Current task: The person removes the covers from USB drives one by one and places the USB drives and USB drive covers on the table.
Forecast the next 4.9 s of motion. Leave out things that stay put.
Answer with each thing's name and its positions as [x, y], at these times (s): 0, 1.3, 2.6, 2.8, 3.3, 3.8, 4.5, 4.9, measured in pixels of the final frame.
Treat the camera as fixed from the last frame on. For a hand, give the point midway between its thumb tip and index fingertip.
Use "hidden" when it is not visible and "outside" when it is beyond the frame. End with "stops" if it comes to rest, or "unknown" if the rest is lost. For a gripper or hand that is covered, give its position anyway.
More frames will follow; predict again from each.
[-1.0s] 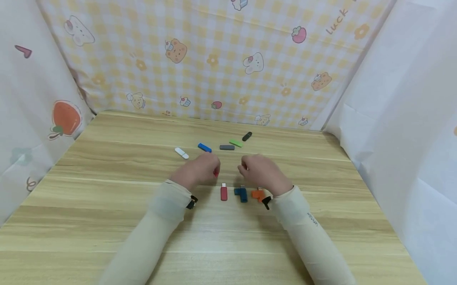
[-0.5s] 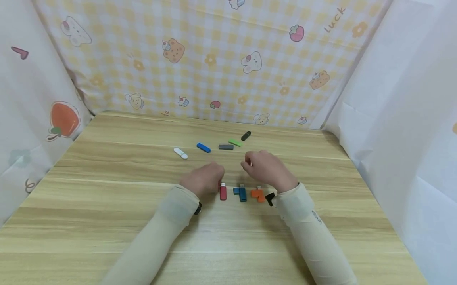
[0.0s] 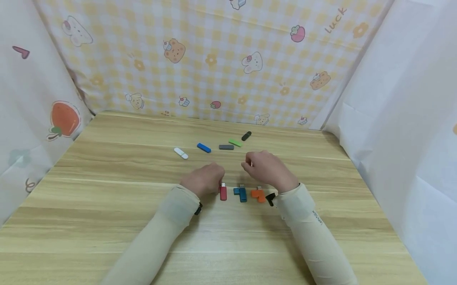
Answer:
white USB drive: [183, 154] hidden [195, 148] [202, 143] [218, 140] stops
white USB cap: [176, 150] hidden [189, 150] [195, 144] [210, 140] [212, 144] [210, 140] [210, 140]
left hand: [213, 190] [184, 159] [184, 153] [190, 146] [206, 142] stops
right hand: [242, 168] [243, 170] [242, 168] [238, 162] [221, 143] [217, 146] [215, 142] [215, 142]

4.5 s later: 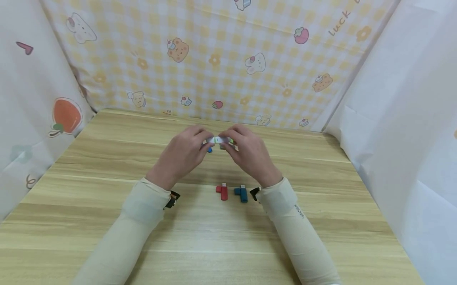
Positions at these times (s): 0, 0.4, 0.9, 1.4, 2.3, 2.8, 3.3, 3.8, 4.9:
white USB drive: [220, 140] [220, 140] [220, 141] [221, 140] [258, 123] [242, 134] hidden hidden [204, 192]
white USB cap: [212, 140] [212, 140] [212, 141] [212, 140] [173, 124] [186, 132] [189, 134] [190, 135] [192, 159]
left hand: [210, 141] [209, 141] [210, 142] [210, 142] [175, 125] [185, 134] [187, 136] [189, 137] [191, 160]
right hand: [218, 142] [217, 142] [218, 143] [219, 142] [257, 126] [240, 137] [213, 164] [199, 188] [214, 174]

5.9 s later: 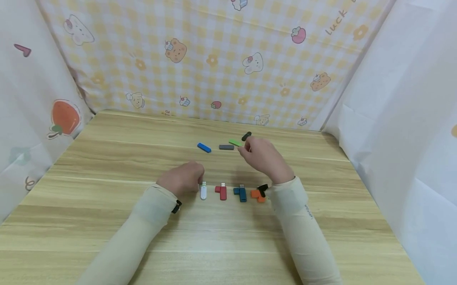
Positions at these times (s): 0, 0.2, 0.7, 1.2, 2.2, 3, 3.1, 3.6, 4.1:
bright blue USB drive: [206, 149] [206, 149] [206, 149] [206, 149] [204, 147] [222, 128] [225, 128] [234, 132] [235, 131]
bright blue USB cap: [200, 146] [200, 146] [200, 146] [200, 146] [198, 147] [213, 128] [216, 129] [223, 132] [224, 131]
left hand: [192, 188] [192, 188] [191, 177] [194, 146] [192, 147] [212, 130] [215, 131] [223, 134] [223, 133]
right hand: [239, 154] [241, 153] [246, 146] [243, 147] [243, 146] [236, 131] [232, 131] [229, 134] [230, 134]

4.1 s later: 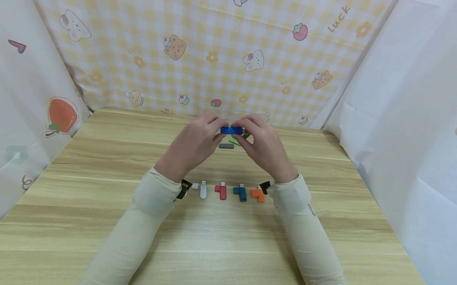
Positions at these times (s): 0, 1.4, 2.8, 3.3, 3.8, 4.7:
bright blue USB drive: [235, 131] [236, 132] [258, 159] [259, 168] [259, 177] [259, 177]
bright blue USB cap: [224, 131] [224, 132] [227, 138] [234, 149] [234, 150] [244, 159]
left hand: [223, 132] [221, 131] [226, 141] [234, 151] [234, 152] [242, 161]
right hand: [230, 133] [234, 133] [257, 163] [256, 172] [258, 178] [262, 168]

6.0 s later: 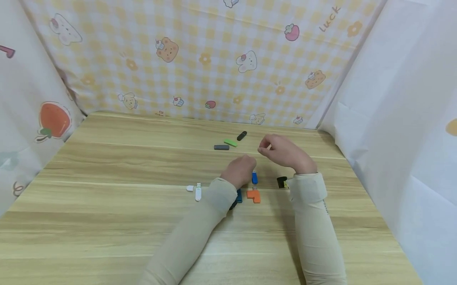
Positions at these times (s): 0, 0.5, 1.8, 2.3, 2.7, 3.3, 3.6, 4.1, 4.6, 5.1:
gray USB drive: [224, 147] [224, 147] [224, 148] [223, 159] [223, 160] [223, 159] [223, 151] [227, 138] [236, 136] [237, 132]
gray USB cap: [216, 147] [216, 147] hidden hidden hidden hidden [216, 151] [219, 138] [226, 135] [226, 132]
left hand: [249, 174] [242, 170] [213, 154] [213, 160] [213, 157] [212, 158] [211, 154] [216, 140] [225, 135] [226, 133]
right hand: [257, 150] [258, 150] [257, 151] [258, 152] [258, 152] [256, 151] [254, 145] [242, 136] [233, 137] [233, 134]

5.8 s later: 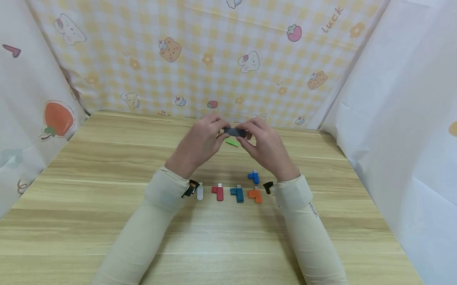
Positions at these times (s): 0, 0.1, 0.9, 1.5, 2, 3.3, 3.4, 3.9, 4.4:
gray USB drive: [238, 132] [238, 132] [239, 134] [239, 133] [240, 134] [240, 133] [242, 133] [239, 137] [238, 152]
right hand: [234, 135] [235, 135] [236, 136] [237, 136] [237, 136] [238, 136] [240, 135] [236, 140] [235, 158]

